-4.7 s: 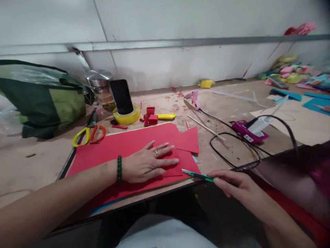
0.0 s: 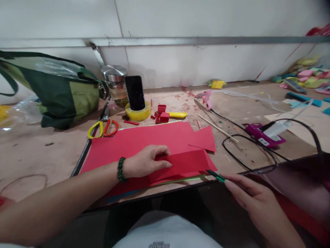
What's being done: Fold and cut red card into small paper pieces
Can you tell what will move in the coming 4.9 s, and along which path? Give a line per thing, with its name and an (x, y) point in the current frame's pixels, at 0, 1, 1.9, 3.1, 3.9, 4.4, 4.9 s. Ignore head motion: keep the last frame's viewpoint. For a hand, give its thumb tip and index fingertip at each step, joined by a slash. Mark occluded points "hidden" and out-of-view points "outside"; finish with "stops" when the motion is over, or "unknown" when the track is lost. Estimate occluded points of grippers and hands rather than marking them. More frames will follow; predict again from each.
green craft knife: (218, 176) (182, 183) (173, 186) (208, 135) (213, 142) stops
red card strip: hidden hidden hidden (179, 159) (124, 156) (92, 155) (61, 168)
left hand: (173, 165)/(168, 162) (169, 167)/(183, 157) unknown
right hand: (223, 182)/(218, 176) (196, 187)/(191, 183) (189, 189)/(184, 185) (220, 149)/(214, 144) unknown

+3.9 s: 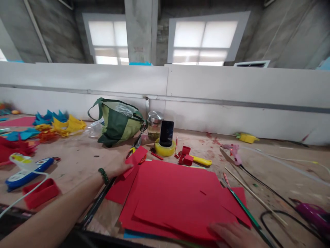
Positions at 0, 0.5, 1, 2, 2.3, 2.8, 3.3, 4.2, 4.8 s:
large red card sheet: hidden hidden (187, 184) (208, 190) (191, 195) (194, 190) (202, 187) stops
red card strip: (149, 189) (124, 177) (120, 183) (120, 183) (120, 183) (120, 183) (119, 189) hidden (90, 171)

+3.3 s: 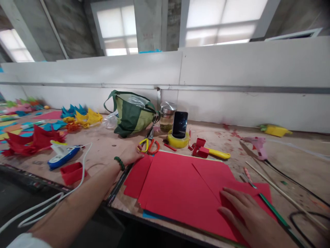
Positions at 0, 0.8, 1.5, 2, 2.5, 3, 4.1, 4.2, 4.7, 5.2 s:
red card strip: (138, 176) hidden (115, 157) hidden (195, 204) (201, 200) (200, 200) (199, 201) (199, 195) (200, 200)
red card strip: hidden hidden (156, 166) (145, 162) stops
left hand: (146, 155)/(143, 152) (135, 136)/(130, 136) (117, 157)/(113, 153) (121, 160)/(116, 153) (181, 206)/(175, 167) (186, 201)/(188, 204) (180, 190)/(174, 199) (180, 190)/(174, 199) (178, 188)/(176, 195) (177, 188)/(173, 197)
right hand: (222, 208)/(221, 193) (216, 192)/(212, 173) (160, 160)/(158, 150) (151, 195)/(152, 141) (210, 211)/(205, 205) (220, 215)/(211, 215) (223, 204)/(227, 211) (223, 204)/(227, 212) unknown

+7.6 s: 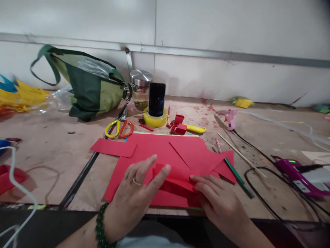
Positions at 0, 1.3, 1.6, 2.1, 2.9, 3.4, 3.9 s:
red card strip: (175, 178) (172, 181) (172, 181) (176, 178) (173, 181) (166, 181) hidden
left hand: (149, 183)/(169, 168) (155, 185)/(150, 194) (155, 183)/(150, 192) (154, 189)/(174, 181) (132, 201)/(156, 190) (137, 195)/(155, 180) (159, 189)/(150, 154)
right hand: (203, 189)/(194, 190) (196, 184)/(196, 186) (195, 183)/(196, 186) (193, 192)/(179, 183) (217, 194)/(203, 190) (181, 183)/(179, 178) unknown

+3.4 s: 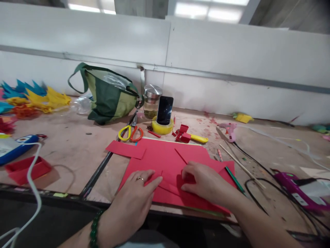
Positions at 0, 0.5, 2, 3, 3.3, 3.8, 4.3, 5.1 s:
left hand: (147, 191)/(163, 179) (170, 184)/(161, 155) (162, 184)/(163, 190) (158, 183)/(156, 191) (158, 183)/(156, 191) (158, 183)/(157, 189) (151, 187)/(175, 184) (144, 192)/(162, 187)

